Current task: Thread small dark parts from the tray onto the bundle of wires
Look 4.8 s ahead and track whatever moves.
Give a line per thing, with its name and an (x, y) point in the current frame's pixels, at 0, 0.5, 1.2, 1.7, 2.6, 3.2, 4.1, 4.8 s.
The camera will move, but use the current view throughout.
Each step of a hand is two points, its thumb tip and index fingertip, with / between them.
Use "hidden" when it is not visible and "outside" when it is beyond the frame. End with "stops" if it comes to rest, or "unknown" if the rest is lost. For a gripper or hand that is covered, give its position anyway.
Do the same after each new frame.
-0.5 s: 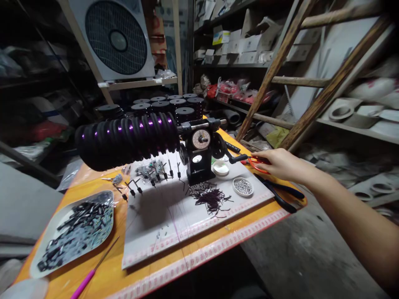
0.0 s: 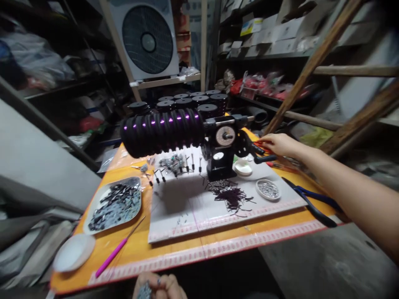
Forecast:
bundle of wires with gray-blue tips: hidden (138, 287) (137, 284) (143, 295) outside outside outside outside
right hand: (257, 143)/(256, 140) (231, 209)/(223, 205) (182, 246)/(175, 253) (176, 283)/(156, 289) outside/(177, 288) outside/(180, 288) outside outside

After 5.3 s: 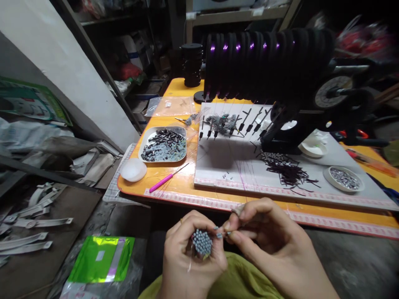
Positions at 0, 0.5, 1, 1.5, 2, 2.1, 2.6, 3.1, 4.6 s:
bundle of wires with gray-blue tips: (202, 243) (205, 250) (207, 255) (201, 249) (204, 255) (202, 254) (200, 251) (196, 249) (195, 248)
left hand: (214, 232)/(217, 239) (214, 239)/(217, 242) (216, 239)/(220, 243) (215, 237)/(217, 243) (213, 240)/(217, 245) (216, 240)/(220, 247) (215, 237)/(215, 245) (213, 237)/(214, 243) (215, 234)/(215, 241)
right hand: (231, 231)/(243, 224) (231, 232)/(241, 227) (230, 235)/(241, 230) (234, 234)/(242, 224) (231, 238)/(240, 229) (231, 238)/(239, 227) (234, 239)/(246, 223) (232, 241)/(241, 221) (232, 245)/(242, 227)

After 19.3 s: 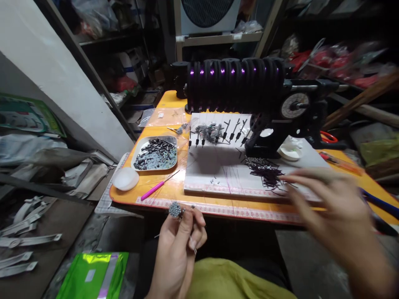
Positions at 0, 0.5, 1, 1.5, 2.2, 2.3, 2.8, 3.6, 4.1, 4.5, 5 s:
bundle of wires with gray-blue tips: (176, 211) (172, 206) (178, 214) (184, 227) (182, 213) (184, 208) (187, 209) (190, 223) (196, 223) (192, 220) (189, 219)
left hand: (191, 208)/(196, 219) (192, 206)/(192, 209) (200, 211)/(200, 220) (210, 226)/(203, 225) (200, 223)/(197, 215) (195, 223)/(195, 213) (189, 218)/(194, 213) (202, 223)/(207, 233) (213, 230)/(211, 234) (212, 232)/(207, 233) (210, 226)/(205, 227)
right hand: (285, 187)/(278, 177) (223, 181)/(220, 184) (214, 221)/(220, 212) (209, 219)/(223, 215) (221, 220)/(230, 215) (224, 219)/(232, 214) (235, 217)/(246, 214) (233, 226)/(240, 222) (215, 218)/(223, 209) (219, 219)/(225, 210) (222, 224)/(229, 214)

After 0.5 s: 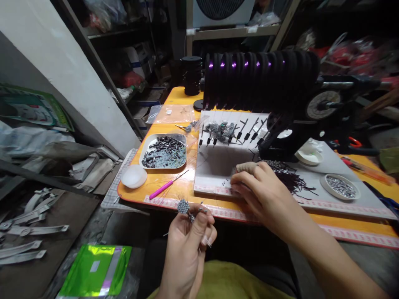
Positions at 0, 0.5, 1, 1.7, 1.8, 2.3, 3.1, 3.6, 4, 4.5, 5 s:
bundle of wires with gray-blue tips: (184, 208) (191, 217) (197, 232) (195, 216) (198, 211) (200, 212) (204, 228) (210, 227) (206, 224) (203, 223) (208, 226)
left hand: (206, 210)/(205, 212) (216, 215)/(214, 225) (228, 233)/(218, 231) (215, 228)/(211, 219) (211, 228)/(209, 217) (202, 221)/(209, 217) (217, 228)/(223, 239) (230, 238)/(227, 240) (230, 240)/(222, 239) (227, 233)/(219, 232) (239, 239)/(229, 220)
right hand: (238, 184)/(233, 186) (231, 228)/(239, 219) (227, 226)/(242, 221) (238, 227)/(249, 223) (241, 225)/(252, 221) (254, 224)/(267, 222) (251, 234)/(262, 231) (233, 225)/(242, 215) (236, 226)/(243, 216) (240, 231)/(249, 221) (239, 234)/(253, 229)

